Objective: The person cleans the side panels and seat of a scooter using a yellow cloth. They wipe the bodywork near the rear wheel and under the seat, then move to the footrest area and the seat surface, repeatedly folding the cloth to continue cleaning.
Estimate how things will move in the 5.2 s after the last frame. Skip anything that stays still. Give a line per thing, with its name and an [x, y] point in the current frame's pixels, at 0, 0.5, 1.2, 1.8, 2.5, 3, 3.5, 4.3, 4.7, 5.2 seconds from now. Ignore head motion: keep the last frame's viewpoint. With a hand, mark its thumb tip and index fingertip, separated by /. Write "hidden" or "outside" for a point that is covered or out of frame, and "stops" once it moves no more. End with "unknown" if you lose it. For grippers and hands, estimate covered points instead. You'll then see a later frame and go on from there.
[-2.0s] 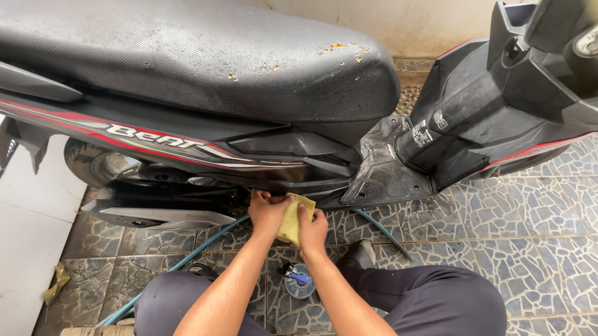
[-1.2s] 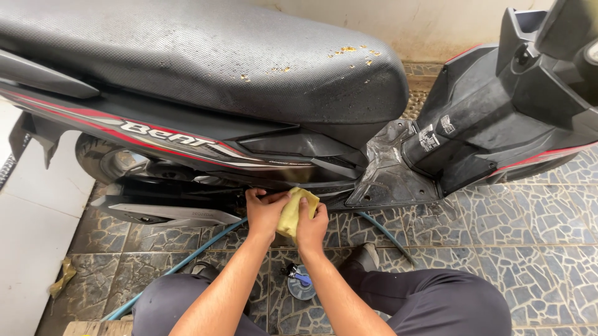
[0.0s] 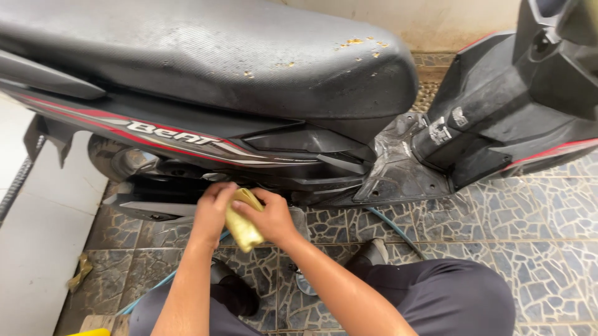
yellow cloth: [243, 220] [321, 201] [317, 136] [374, 81] [411, 81] [380, 103] [375, 130] [232, 101] [57, 90] [115, 116]
left hand: [232, 186]/[235, 185] [315, 190]/[310, 177] [296, 140]/[295, 124] [278, 99]/[279, 72] [349, 108]/[349, 72] [360, 102]/[367, 68] [359, 101]/[366, 67] [182, 121]/[146, 84] [118, 146]/[77, 118] [159, 158]/[114, 129]
right hand: [234, 207]/[241, 199] [321, 196]/[334, 176] [295, 151]/[313, 125] [354, 94]/[374, 66] [398, 92]/[415, 72] [366, 114]/[386, 97] [364, 128]/[388, 121] [218, 118]/[217, 90] [60, 118]/[20, 97] [136, 137]/[90, 126]

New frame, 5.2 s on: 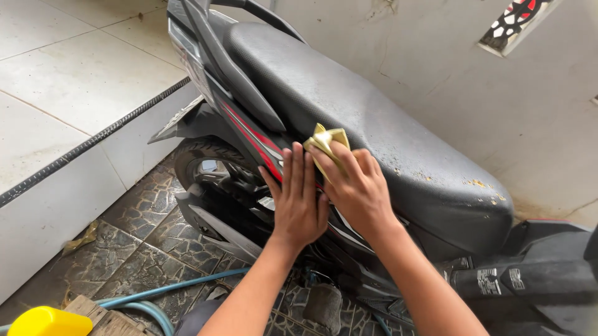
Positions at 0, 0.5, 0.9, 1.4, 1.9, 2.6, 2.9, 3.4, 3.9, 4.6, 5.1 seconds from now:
yellow cloth: [327, 149] [439, 224] [452, 253] [435, 278] [426, 274] [404, 274] [444, 297] [433, 282] [425, 267] [414, 268] [408, 282]
left hand: [326, 193]/[311, 155] [401, 235]/[423, 216] [439, 249]/[466, 235] [427, 249]/[465, 239] [439, 265]/[466, 260] [394, 291]/[406, 275] [396, 294]/[407, 278] [392, 298]/[400, 276] [392, 300]/[395, 273] [393, 296]/[394, 271] [391, 291]/[405, 275]
right hand: [325, 170]/[308, 148] [425, 233]/[436, 220] [443, 254]/[457, 243] [423, 284]/[445, 271] [414, 268]/[432, 266] [395, 279]/[407, 270] [436, 302]/[448, 296] [426, 288]/[438, 280] [416, 270]/[427, 262] [410, 278]/[417, 265] [398, 290]/[412, 279]

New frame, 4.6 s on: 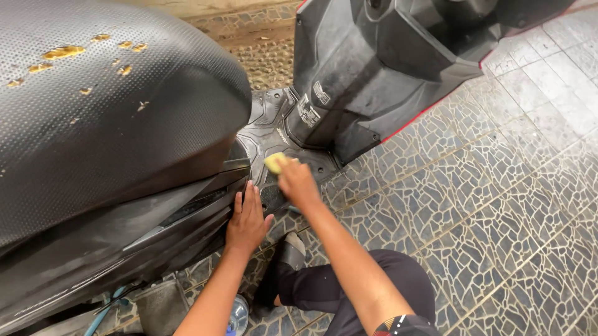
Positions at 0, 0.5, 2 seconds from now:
yellow cloth: [275, 163] [275, 185] [295, 218]
left hand: [273, 212]/[256, 190] [269, 209]/[265, 185] [274, 233]/[264, 205]
right hand: [280, 174]/[274, 159] [274, 201]/[275, 182] [299, 205]/[286, 205]

